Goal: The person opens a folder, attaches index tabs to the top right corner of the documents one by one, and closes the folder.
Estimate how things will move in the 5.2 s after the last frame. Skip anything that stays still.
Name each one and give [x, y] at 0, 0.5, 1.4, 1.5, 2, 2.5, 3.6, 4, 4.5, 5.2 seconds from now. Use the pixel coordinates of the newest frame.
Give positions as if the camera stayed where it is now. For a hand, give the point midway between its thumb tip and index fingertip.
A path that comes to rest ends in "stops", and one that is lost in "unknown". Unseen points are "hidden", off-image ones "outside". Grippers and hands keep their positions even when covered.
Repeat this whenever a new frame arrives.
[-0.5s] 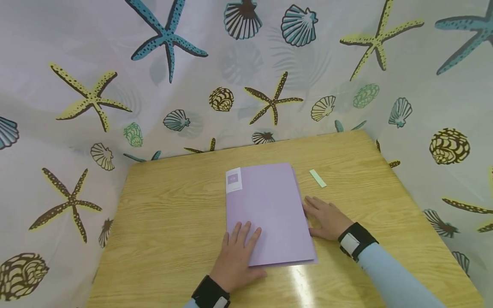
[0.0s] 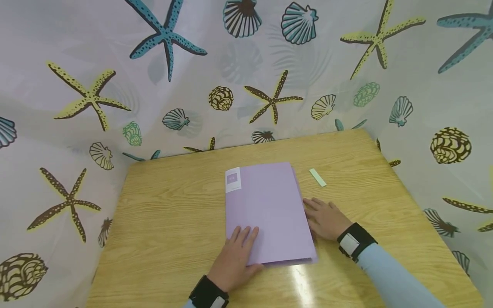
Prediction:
purple folder: [267, 213] [264, 207] [236, 211] [236, 211] [240, 209] [240, 212] [230, 205] stops
left hand: [261, 242] [253, 238] [212, 242] [197, 235] [182, 230] [214, 238] [255, 205] stops
right hand: [301, 211] [300, 213] [303, 225] [303, 225] [303, 224] [302, 222] [299, 220] [287, 207] [265, 207] [266, 209]

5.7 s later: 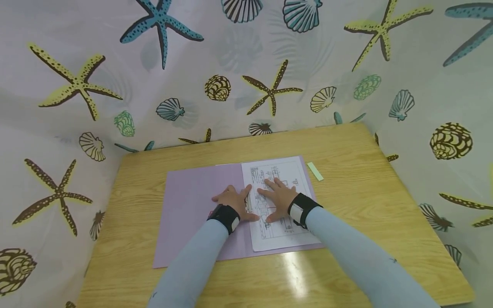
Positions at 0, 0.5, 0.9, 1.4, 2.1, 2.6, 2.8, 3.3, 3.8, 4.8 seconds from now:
pale green index tab pad: [315, 171] [315, 171] [315, 171] [315, 171] [315, 171] [315, 171] [315, 171] [314, 170] [316, 168] [264, 207]
left hand: [255, 199] [255, 199] [255, 199] [254, 199] [239, 197] [241, 201] [241, 204] [242, 212] [242, 212] [258, 201]
right hand: [262, 203] [262, 202] [262, 202] [261, 202] [286, 181] [318, 171] [317, 172] [317, 177] [318, 175] [272, 208]

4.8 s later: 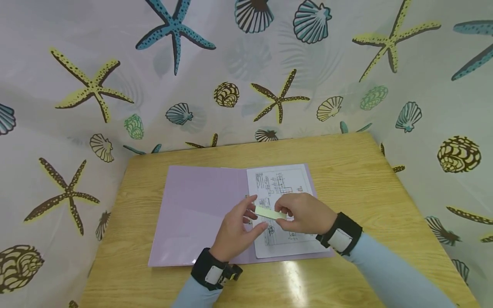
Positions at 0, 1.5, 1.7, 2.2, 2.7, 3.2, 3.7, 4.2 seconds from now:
pale green index tab pad: [270, 213] [267, 218] [266, 217] [270, 218] [268, 217] [266, 218] [268, 217] [313, 194]
single pale green index tab: hidden hidden hidden [260, 207] [253, 208] [250, 211] [245, 211] [238, 212]
left hand: [264, 207] [266, 215] [265, 215] [261, 212] [255, 213] [254, 211] [248, 209] [241, 210]
right hand: [278, 214] [269, 219] [268, 218] [269, 217] [269, 216] [268, 217] [274, 216] [314, 193]

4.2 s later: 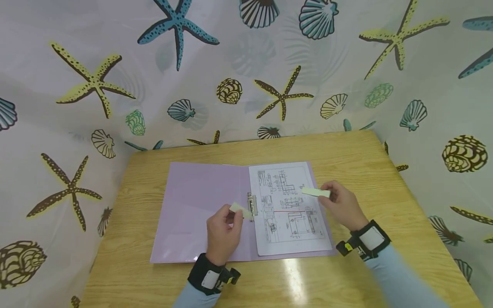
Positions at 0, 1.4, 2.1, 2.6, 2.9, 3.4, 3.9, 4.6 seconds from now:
pale green index tab pad: [316, 192] [333, 199] [328, 201] [329, 202] [329, 203] [329, 203] [329, 203] hidden
single pale green index tab: [240, 210] [236, 213] [236, 214] [252, 220] [273, 227] [277, 232] [273, 225] [293, 191]
left hand: [243, 208] [244, 212] [245, 213] [254, 227] [271, 233] [275, 232] [273, 223] [278, 221]
right hand: [317, 192] [333, 202] [327, 202] [303, 202] [276, 219] [279, 222] [280, 214] [294, 189]

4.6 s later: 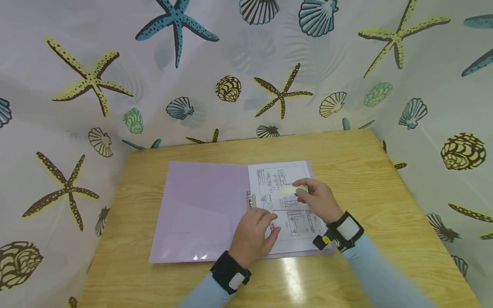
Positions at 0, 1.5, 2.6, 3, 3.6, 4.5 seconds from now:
single pale green index tab: [293, 190] [295, 168] stops
left hand: [278, 219] [287, 239] stops
right hand: [293, 187] [295, 164] stops

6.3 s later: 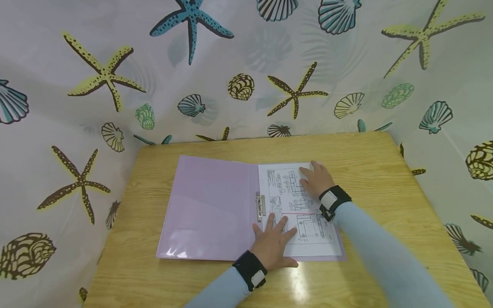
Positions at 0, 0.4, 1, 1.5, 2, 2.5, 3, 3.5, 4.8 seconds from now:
right hand: [300, 173] [297, 173] [299, 174] [300, 176] [309, 173] [308, 189] [312, 204] [303, 194] [309, 206]

